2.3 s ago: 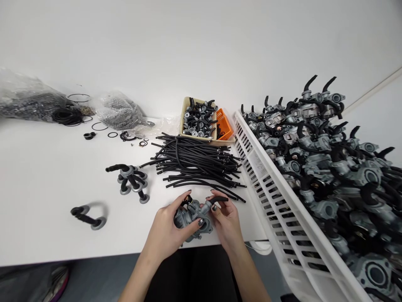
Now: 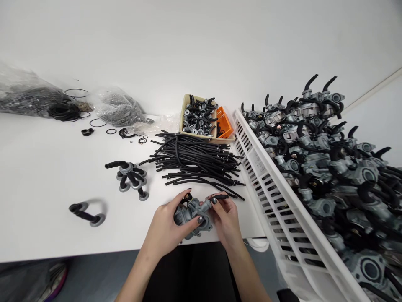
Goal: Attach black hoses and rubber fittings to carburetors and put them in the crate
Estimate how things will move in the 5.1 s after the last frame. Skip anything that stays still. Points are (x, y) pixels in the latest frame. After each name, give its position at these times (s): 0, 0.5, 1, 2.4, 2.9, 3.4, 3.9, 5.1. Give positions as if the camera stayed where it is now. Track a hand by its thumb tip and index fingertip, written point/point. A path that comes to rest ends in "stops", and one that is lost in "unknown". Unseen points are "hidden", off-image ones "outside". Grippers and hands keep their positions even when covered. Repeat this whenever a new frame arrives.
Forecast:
right hand: (213, 199)/(213, 199) (212, 203)/(209, 194) (212, 200)/(209, 195) (214, 203)/(210, 185) (211, 206)/(210, 186) (213, 206)/(210, 186) (211, 207)/(211, 185) (212, 209)/(212, 184)

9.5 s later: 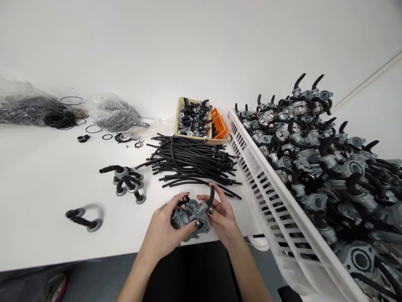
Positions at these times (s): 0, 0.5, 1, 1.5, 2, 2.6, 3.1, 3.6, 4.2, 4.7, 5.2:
grey metal carburetor: (190, 219) (191, 220) (191, 220) (184, 216) (168, 209) (169, 200) (172, 203) (168, 196) (175, 200) (177, 206) (177, 205)
curved black rubber fitting with metal cap: (210, 199) (213, 202) (212, 201) (204, 194) (174, 175) (167, 169) (168, 169) (157, 169) (173, 170) (178, 174) (178, 175)
short black hose with clips: hidden hidden hidden hidden (193, 145) (286, 182) (220, 208) (224, 205) (228, 187) (201, 149) hidden
left hand: (192, 218)/(188, 194) (194, 221)/(189, 196) (193, 220)/(188, 195) (186, 215)/(180, 193) (155, 198)/(165, 186) (163, 199)/(161, 186) (172, 205)/(171, 195) (172, 199)/(163, 188) (182, 203)/(163, 183) stops
right hand: (209, 209)/(210, 184) (207, 211)/(212, 185) (208, 209)/(211, 184) (208, 198)/(210, 179) (190, 145)/(185, 144) (287, 176)/(288, 169) (215, 204)/(215, 196) (226, 201)/(223, 197) (230, 182)/(223, 167) (193, 146)/(190, 147) (174, 165)/(171, 162)

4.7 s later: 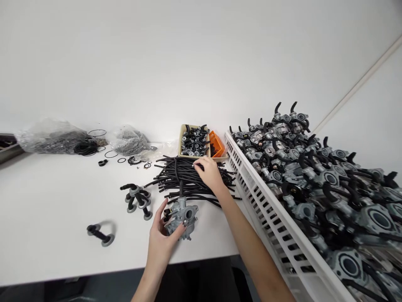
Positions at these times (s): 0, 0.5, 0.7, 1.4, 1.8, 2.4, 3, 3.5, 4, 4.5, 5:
grey metal carburetor: (181, 219) (181, 218) (180, 219) (172, 217) (174, 219) (170, 215) (170, 214) (170, 214) (171, 214) (172, 215) (173, 217)
curved black rubber fitting with metal cap: (182, 190) (182, 190) (181, 190) (169, 188) (168, 190) (164, 191) (164, 190) (164, 190) (167, 190) stops
long black hose: hidden hidden (185, 167) (232, 181) (250, 221) (241, 226) (222, 251) (227, 246) (215, 252) (222, 250) (230, 226)
left hand: (184, 216)/(167, 199) (184, 218)/(168, 199) (183, 218)/(168, 199) (172, 215)/(168, 201) (173, 220)/(165, 202) (177, 218)/(170, 205) (178, 217)/(169, 204) (178, 218)/(170, 207) (180, 216)/(169, 202) (175, 216)/(169, 204) (174, 213)/(171, 205)
right hand: (195, 164)/(192, 165) (178, 182)/(176, 180) (186, 172)/(185, 170) (239, 165)/(236, 148) (241, 213)/(230, 207) (221, 218)/(216, 220) (191, 231)/(188, 231) (189, 229)/(188, 228) (186, 230)/(184, 229) (189, 232)/(188, 225) (198, 222)/(201, 222)

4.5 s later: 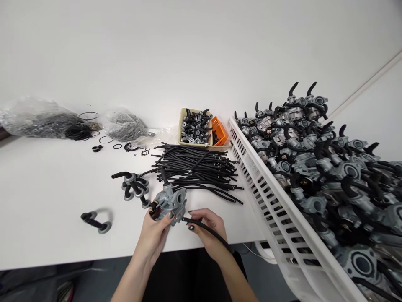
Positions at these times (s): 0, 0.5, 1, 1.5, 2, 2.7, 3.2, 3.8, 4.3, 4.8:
grey metal carburetor: (170, 206) (171, 207) (176, 211) (177, 213) (178, 219) (177, 223) (177, 235) (178, 246) (181, 249) (175, 218)
curved black rubber fitting with metal cap: (165, 180) (167, 180) (177, 184) (179, 185) (180, 186) (184, 188) (191, 200) (198, 212) (200, 219) (179, 188)
long black hose: (223, 242) (232, 218) (205, 196) (197, 196) (191, 199) (191, 201) (182, 199) (174, 211) (168, 230) (160, 238)
left hand: (174, 207)/(168, 193) (172, 204)/(169, 195) (182, 211)/(175, 192) (181, 213)/(176, 194) (173, 213)/(170, 198) (168, 212)/(171, 201) (167, 205)/(181, 204) (171, 207)/(181, 212) (173, 212)/(184, 211) (168, 211)/(178, 197)
right hand: (188, 223)/(188, 216) (198, 213)/(201, 212) (199, 211)/(205, 204) (195, 214)/(196, 199) (193, 223)/(190, 209) (190, 233)/(196, 219) (181, 267)/(195, 208) (187, 294)/(180, 212) (191, 299)/(173, 228) (201, 220)/(201, 207)

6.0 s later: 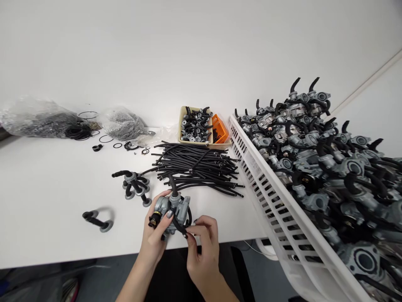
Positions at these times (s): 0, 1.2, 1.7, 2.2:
grey metal carburetor: (171, 215) (171, 213) (176, 232) (175, 228)
curved black rubber fitting with metal cap: (174, 188) (170, 183) (187, 197) (181, 197)
long black hose: (180, 226) (184, 210) (186, 245) (184, 246)
left hand: (173, 209)/(168, 193) (169, 204)/(166, 190) (164, 203)/(178, 204) (165, 200)/(177, 205)
right hand: (193, 234)/(187, 231) (188, 213)/(189, 195) (189, 192)/(179, 179) (178, 190)/(178, 193)

